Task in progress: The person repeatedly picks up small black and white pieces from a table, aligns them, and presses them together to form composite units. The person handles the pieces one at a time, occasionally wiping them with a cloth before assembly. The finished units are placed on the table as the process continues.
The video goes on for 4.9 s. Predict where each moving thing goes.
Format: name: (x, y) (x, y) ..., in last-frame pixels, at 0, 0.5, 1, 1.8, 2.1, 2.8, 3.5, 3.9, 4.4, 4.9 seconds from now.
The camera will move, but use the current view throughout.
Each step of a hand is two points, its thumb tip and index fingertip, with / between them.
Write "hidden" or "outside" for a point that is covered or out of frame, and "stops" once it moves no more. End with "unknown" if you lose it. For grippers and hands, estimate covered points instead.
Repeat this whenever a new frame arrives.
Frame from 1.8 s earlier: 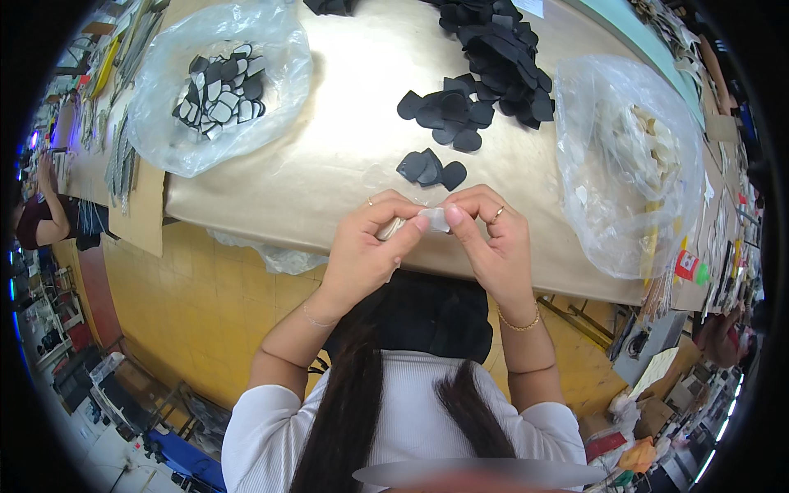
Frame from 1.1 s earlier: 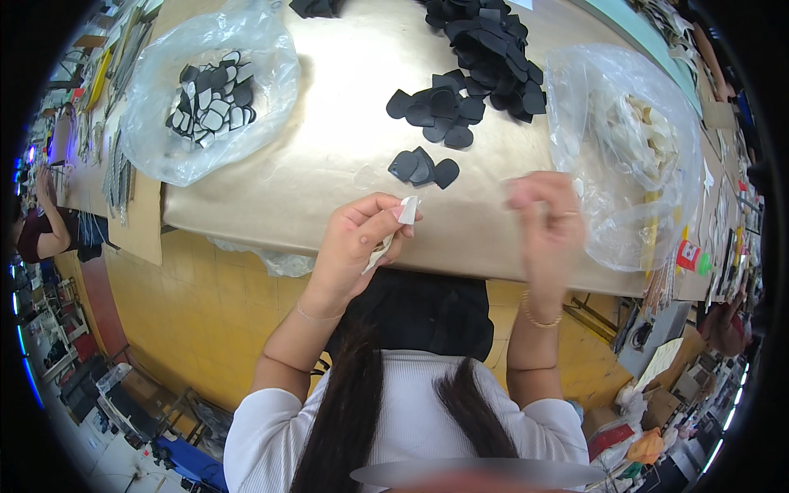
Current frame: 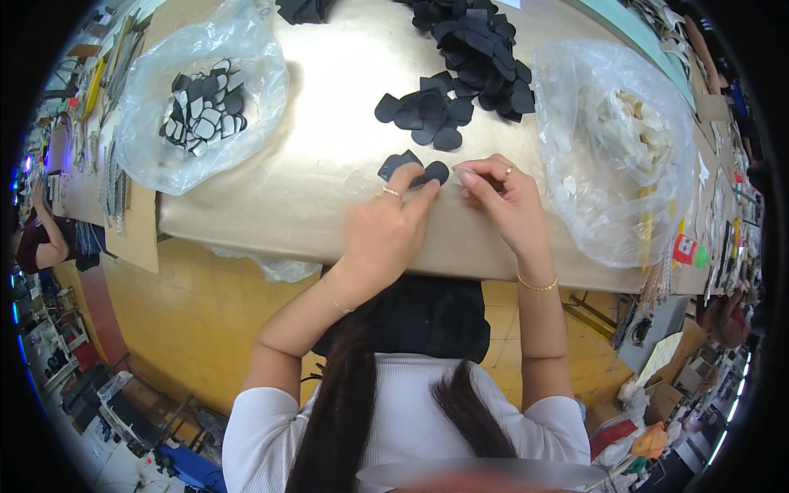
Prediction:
bunch of white adhesive pieces: hidden hidden hidden hidden hidden hidden (330, 250) (333, 243) (330, 235) (372, 233)
black rounded piece: (436, 173) (434, 181) (444, 225) (444, 229) (444, 229) (448, 223) (434, 209) (447, 213) hidden hidden
white adhesive piece: (462, 176) (441, 179) (453, 223) (447, 231) (447, 231) (448, 224) (434, 210) hidden hidden hidden
left hand: (418, 203)/(432, 183) (389, 223)/(408, 194) (416, 268)/(434, 240) (417, 271)/(437, 241) (414, 272)/(439, 238) (413, 266)/(437, 239) (317, 215)/(364, 204) (316, 214)/(367, 196) (315, 214)/(344, 187) (369, 213)/(385, 168)
right hand: (462, 179)/(458, 172) (448, 195)/(445, 185) (451, 219)/(457, 217) (440, 222)/(450, 223) (440, 219)/(451, 223) (452, 219)/(470, 203) (436, 203)/(433, 187) (448, 219)/(446, 197) (340, 239)/(330, 220) (390, 225)/(385, 215)

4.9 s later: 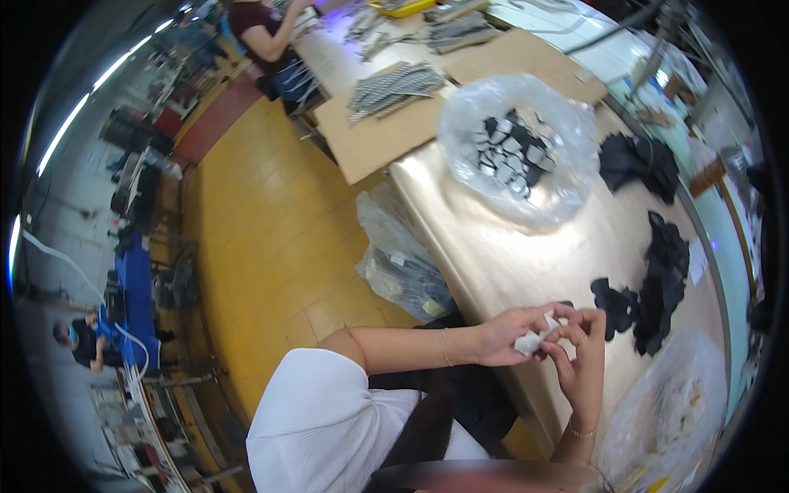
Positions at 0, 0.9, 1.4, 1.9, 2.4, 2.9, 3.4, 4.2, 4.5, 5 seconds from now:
bunch of white adhesive pieces: (533, 340) (548, 347) (550, 347) (539, 307) (543, 357) (542, 349) (530, 343) (530, 330) (537, 298) (520, 361)
black rounded piece: (563, 306) (563, 306) (563, 306) (563, 306) (563, 306) (563, 306) (563, 306) (563, 306) (555, 301) (550, 365)
white adhesive piece: hidden hidden (566, 349) (596, 374) (574, 368) (568, 366) (556, 359) (570, 367) (581, 367) (558, 371)
left hand: (547, 329)/(574, 315) (553, 321)/(567, 325) (554, 343)/(560, 336) (546, 296)/(550, 293) (571, 351)/(564, 362) (558, 361)/(555, 359) (548, 356)/(545, 354) (550, 347)/(551, 333) (545, 309)/(545, 287) (527, 366)/(543, 354)
right hand: (545, 346)/(552, 339) (562, 357)/(571, 355) (570, 354)/(576, 351) (595, 374)/(599, 374) (569, 382)/(580, 379) (561, 380)/(579, 375) (617, 405)/(623, 400) (563, 373)/(579, 359) (584, 369)/(580, 369) (567, 370)/(566, 372)

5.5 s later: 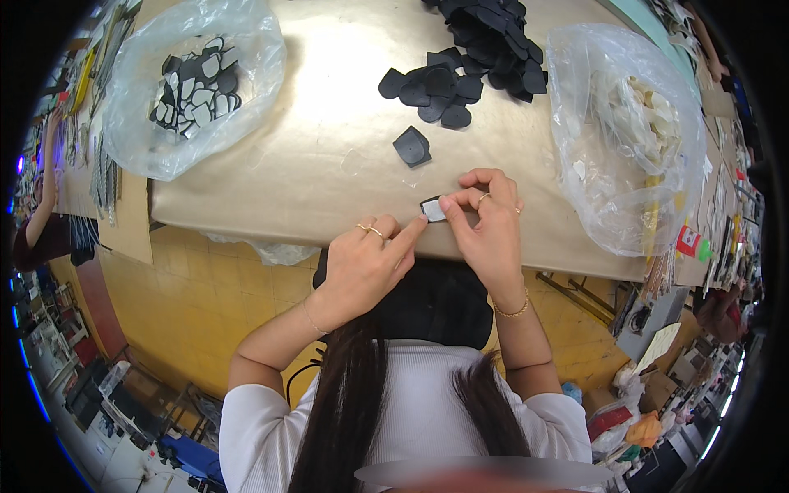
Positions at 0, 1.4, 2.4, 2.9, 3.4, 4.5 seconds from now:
bunch of white adhesive pieces: hidden hidden (356, 237) (394, 209) hidden (405, 181)
white adhesive piece: (434, 211) (415, 196) hidden hidden hidden hidden
white adhesive piece: hidden hidden hidden (421, 200) (434, 177) (488, 198)
left hand: (402, 243)/(424, 220) (386, 231)/(401, 198) (378, 247)/(404, 199) (410, 215)/(412, 189) (414, 209)/(430, 176) (392, 173)/(389, 175)
right hand: (443, 204)/(448, 202) (418, 199)/(440, 185) (363, 227)/(345, 215) (428, 200)/(430, 182) (435, 196)/(442, 179) (492, 183)/(488, 177)

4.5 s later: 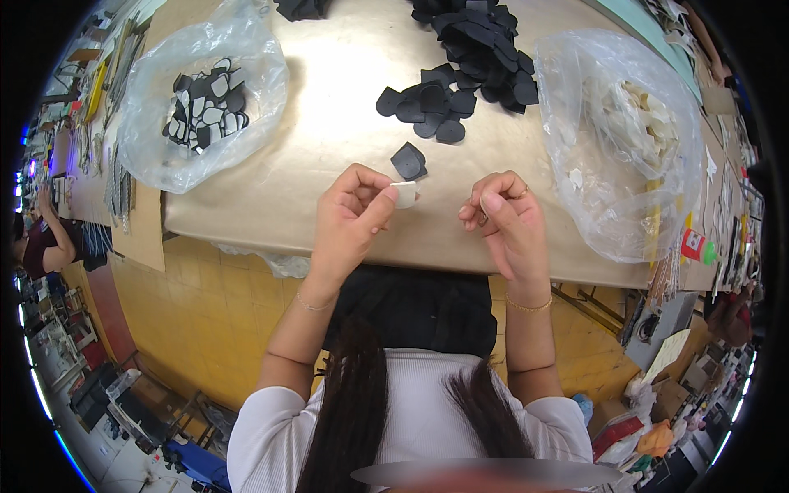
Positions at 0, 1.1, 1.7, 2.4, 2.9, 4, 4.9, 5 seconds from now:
bunch of white adhesive pieces: (403, 195) hidden hidden (339, 202) (365, 215) (384, 271) (405, 277) (405, 277)
black rounded piece: (408, 161) (414, 160) (412, 159) (372, 181) (396, 196) (413, 230) stops
white adhesive piece: (482, 210) hidden hidden hidden hidden (436, 217) (415, 230) (415, 230)
black rounded piece: hidden hidden hidden (386, 207) (435, 224) hidden hidden hidden
left hand: (391, 187)/(388, 190) (405, 184)/(402, 169) (406, 185)/(403, 174) (350, 166)/(353, 178) (385, 182)/(385, 197) (386, 274)/(391, 260) (407, 291)/(411, 282) (405, 292)/(410, 282)
right hand: (485, 195)/(482, 190) (431, 186)/(429, 170) (437, 201)/(431, 179) (434, 195)/(433, 172) (447, 229)/(454, 225) (441, 218)/(437, 215) (410, 222)/(427, 220) (411, 222)/(426, 220)

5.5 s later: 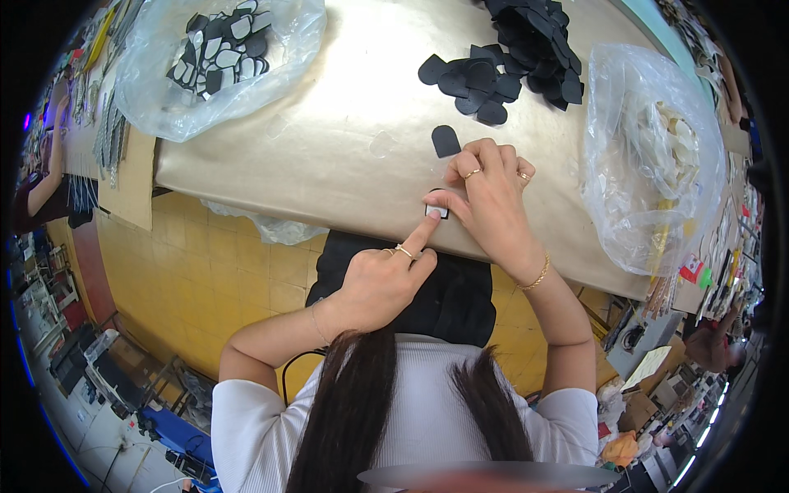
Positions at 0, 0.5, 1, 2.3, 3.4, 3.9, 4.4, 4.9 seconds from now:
bunch of white adhesive pieces: (411, 249) (403, 240) (419, 236) (447, 268) (429, 250) (472, 247) (473, 251) hidden
white adhesive piece: hidden (417, 232) (453, 219) (487, 179) (550, 202) (522, 185) (502, 197) (496, 193)
left hand: (410, 268)/(420, 259) (414, 223)/(416, 219) (440, 194)/(442, 178) (455, 237)/(474, 176) (454, 210)/(457, 205) (456, 253)/(462, 247) stops
right hand: (432, 196)/(449, 182) (459, 207)/(463, 186) (455, 240)/(455, 223) (475, 196)/(478, 187) (550, 200)/(548, 196) (517, 185)/(511, 178) (501, 193)/(506, 190) (494, 189)/(501, 187)

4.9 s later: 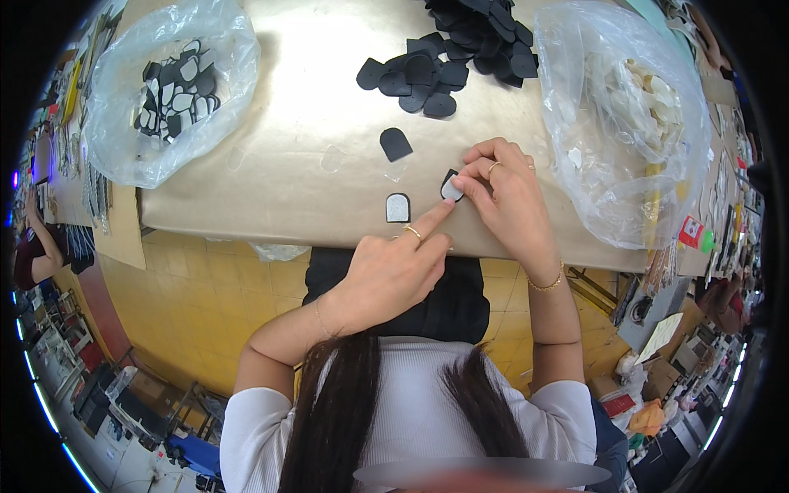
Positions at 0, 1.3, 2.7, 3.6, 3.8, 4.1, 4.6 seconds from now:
white adhesive piece: hidden (425, 196) (434, 178) (434, 181) (430, 189) (429, 202) (447, 193)
left hand: (434, 256)/(437, 249) (408, 200)/(410, 188) (420, 222)/(427, 183) (423, 219)/(423, 182) (419, 206)/(420, 189) (410, 193)/(414, 193) (401, 191)/(403, 192)
right hand: (459, 182)/(466, 179) (454, 202)/(460, 194) (437, 194)/(441, 189) (436, 193)/(442, 190) (433, 197)/(438, 197) (436, 207)/(440, 201) (448, 193)/(447, 172)

